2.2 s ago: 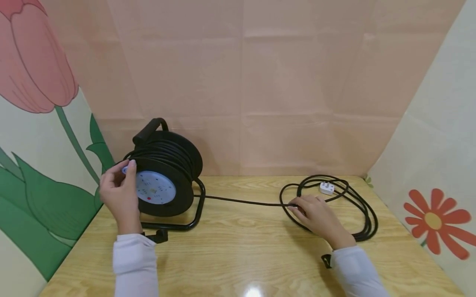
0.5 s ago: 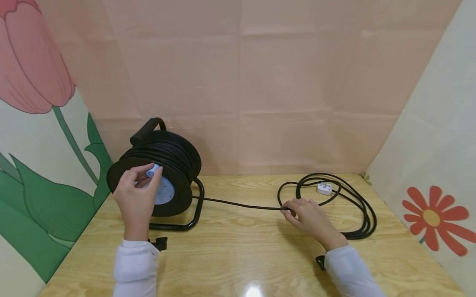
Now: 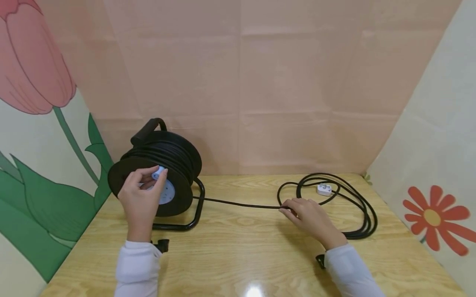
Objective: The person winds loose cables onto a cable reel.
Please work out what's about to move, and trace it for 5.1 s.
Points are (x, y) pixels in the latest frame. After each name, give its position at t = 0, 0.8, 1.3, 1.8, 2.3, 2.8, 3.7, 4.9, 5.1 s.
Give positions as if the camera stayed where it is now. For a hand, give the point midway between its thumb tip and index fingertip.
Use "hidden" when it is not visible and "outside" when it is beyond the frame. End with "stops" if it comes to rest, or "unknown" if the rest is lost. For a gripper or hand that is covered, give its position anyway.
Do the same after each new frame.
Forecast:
black power cable with white plug: (287, 208) (282, 198) (281, 186) (273, 190) (273, 189) (276, 186) (279, 187) (270, 197) (269, 199)
left hand: (174, 171) (186, 177) (195, 189) (199, 196) (199, 202) (196, 210) (188, 219) (181, 219) (177, 220)
right hand: (293, 211) (283, 200) (285, 192) (278, 194) (280, 193) (282, 189) (284, 192) (277, 200) (274, 203)

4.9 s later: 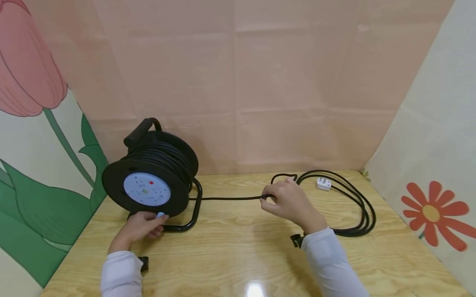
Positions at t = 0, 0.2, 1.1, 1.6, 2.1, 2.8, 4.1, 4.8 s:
black power cable with white plug: (268, 196) (267, 199) (298, 197) (297, 196) (298, 196) (297, 195) (298, 202) (298, 199)
left hand: (178, 220) (174, 221) (155, 216) (151, 214) (149, 212) (137, 204) (124, 193) (121, 190)
right hand: (274, 200) (272, 202) (262, 207) (260, 205) (266, 198) (270, 188) (259, 195) (253, 183)

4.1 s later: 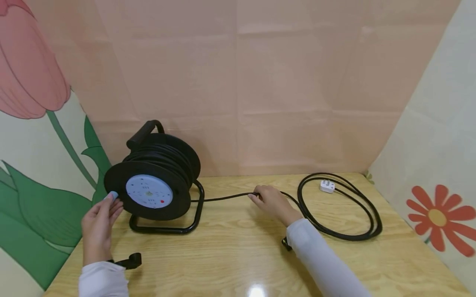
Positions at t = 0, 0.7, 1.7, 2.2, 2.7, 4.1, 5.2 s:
black power cable with white plug: (301, 205) (301, 202) (302, 203) (304, 208) (304, 227) (298, 229) hidden
left hand: (126, 195) (123, 192) (120, 182) (123, 177) (129, 175) (158, 173) unknown
right hand: (262, 197) (256, 185) (243, 184) (236, 184) (232, 187) (222, 192) unknown

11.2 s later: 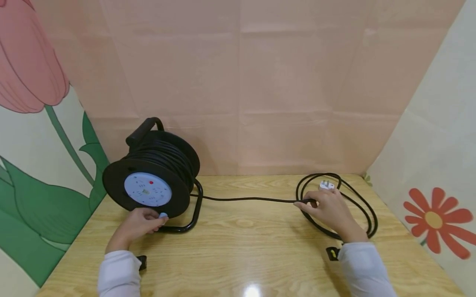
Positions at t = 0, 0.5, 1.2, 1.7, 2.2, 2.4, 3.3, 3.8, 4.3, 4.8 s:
black power cable with white plug: (303, 201) (301, 200) (301, 200) (300, 201) (298, 202) (296, 202) (296, 203) (294, 203) (288, 204) (285, 208)
left hand: (176, 220) (170, 221) (159, 219) (153, 217) (145, 212) (140, 209) (126, 201) (120, 196) (116, 186) (116, 182)
right hand: (311, 205) (308, 204) (310, 204) (308, 205) (303, 205) (303, 206) (301, 207) (299, 207) (293, 207) (289, 210)

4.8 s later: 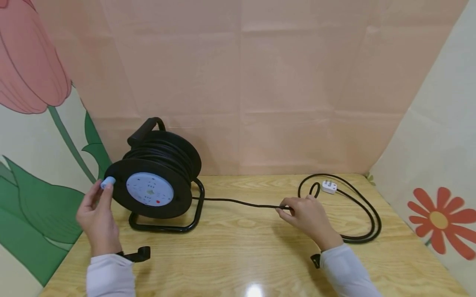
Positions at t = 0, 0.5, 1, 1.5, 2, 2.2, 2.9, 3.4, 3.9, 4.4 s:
black power cable with white plug: (287, 208) (281, 213) (279, 211) (277, 194) (304, 190) (303, 191) (301, 203) (301, 206) (301, 219) (302, 228)
left hand: (118, 183) (119, 179) (121, 178) (124, 175) (137, 171) (141, 171) (155, 171) (165, 173) (183, 180) (189, 183)
right hand: (292, 210) (286, 214) (285, 212) (282, 195) (273, 193) (271, 195) (267, 200) (262, 203) (253, 208) (252, 213)

